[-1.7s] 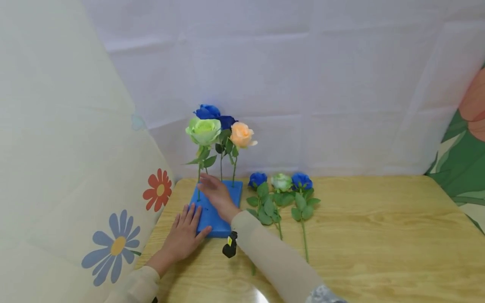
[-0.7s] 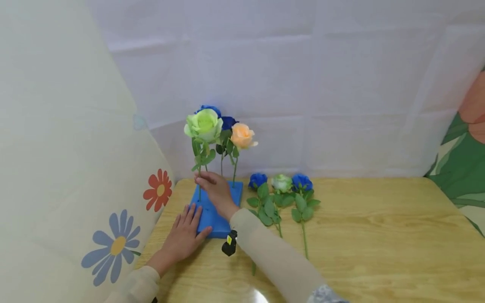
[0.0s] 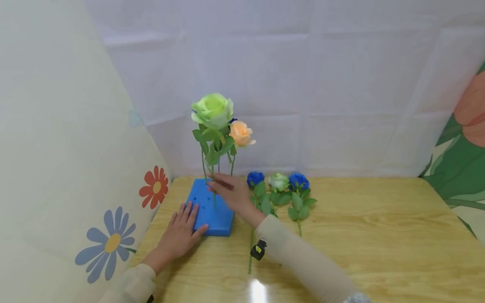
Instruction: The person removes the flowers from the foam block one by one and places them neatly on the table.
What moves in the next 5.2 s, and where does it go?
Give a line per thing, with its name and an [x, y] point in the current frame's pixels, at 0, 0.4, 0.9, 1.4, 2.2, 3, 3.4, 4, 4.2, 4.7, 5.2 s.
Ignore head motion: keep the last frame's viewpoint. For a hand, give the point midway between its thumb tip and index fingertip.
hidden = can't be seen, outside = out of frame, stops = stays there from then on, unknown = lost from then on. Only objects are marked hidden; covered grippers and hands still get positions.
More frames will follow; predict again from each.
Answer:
light green rose with long stem: [213, 145] [234, 150] [268, 151] [296, 154] [319, 165] [328, 184] [331, 188] [328, 200] [329, 202] [329, 207] [330, 210]
right hand: [195, 179] [214, 187] [241, 190] [271, 188] [299, 195] [313, 204] [315, 208] [315, 218] [315, 220] [314, 224] [316, 227]

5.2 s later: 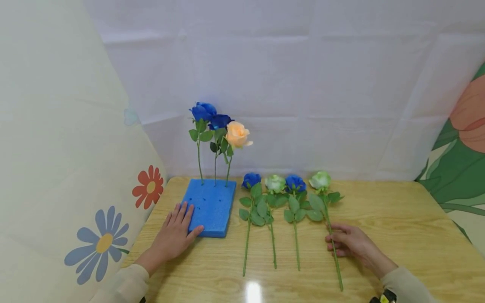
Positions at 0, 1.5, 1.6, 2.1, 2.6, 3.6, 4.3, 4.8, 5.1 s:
right hand: [313, 229] [299, 208] [293, 204] [262, 186] [243, 177] [225, 170] [216, 170] [212, 169] [210, 169]

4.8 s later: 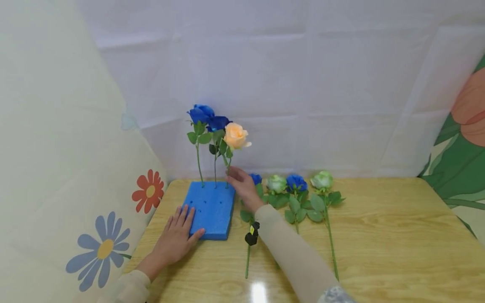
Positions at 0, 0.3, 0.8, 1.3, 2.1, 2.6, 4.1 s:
peach rose: [231, 154] [230, 154] [232, 153] [234, 154] [240, 148] [247, 143] [274, 154]
right hand: [212, 171] [210, 171] [211, 171] [212, 170] [215, 165] [221, 162] [252, 175]

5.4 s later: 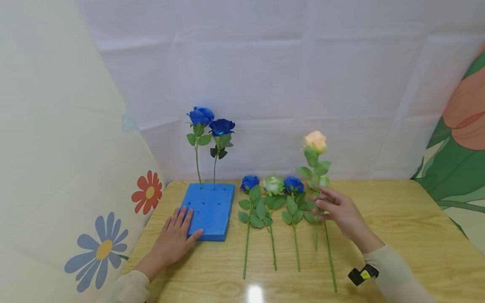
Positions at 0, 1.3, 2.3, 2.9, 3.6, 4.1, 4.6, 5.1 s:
peach rose: [316, 173] [350, 199] [355, 204] stops
right hand: [298, 192] [331, 208] [337, 212] [337, 211] [338, 211] [322, 204] [283, 199] [241, 198]

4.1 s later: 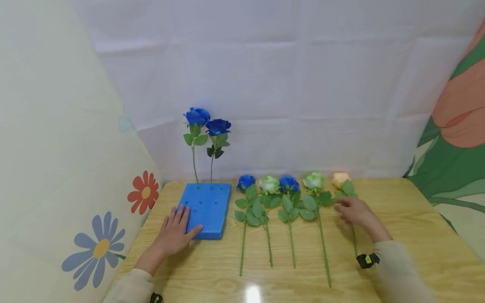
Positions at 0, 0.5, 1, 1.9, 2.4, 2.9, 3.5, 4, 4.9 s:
dark blue rose with thin stem: [214, 150] [214, 150] [214, 150] [214, 150] [214, 150] [214, 150] [214, 150] [214, 150] [210, 159]
blue foam block: [204, 211] [204, 211] [204, 211] [205, 211] [204, 214] [203, 222] [202, 225] stops
right hand: [318, 202] [279, 197] [238, 197] [197, 207] [194, 215] [192, 226] [192, 231] [197, 203] [194, 182]

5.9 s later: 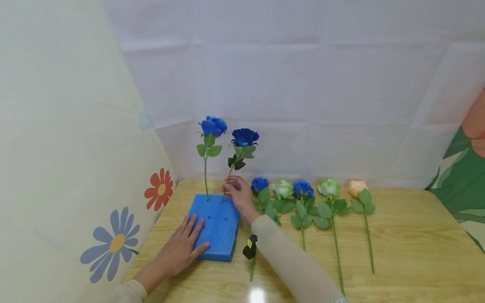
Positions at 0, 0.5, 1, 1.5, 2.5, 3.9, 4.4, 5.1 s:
dark blue rose with thin stem: [238, 160] [247, 154] [247, 148] [259, 154] [295, 169] [349, 184] [366, 192] [386, 195]
right hand: [211, 181] [215, 175] [222, 174] [239, 180] [277, 194] [333, 208] [351, 213] [367, 213]

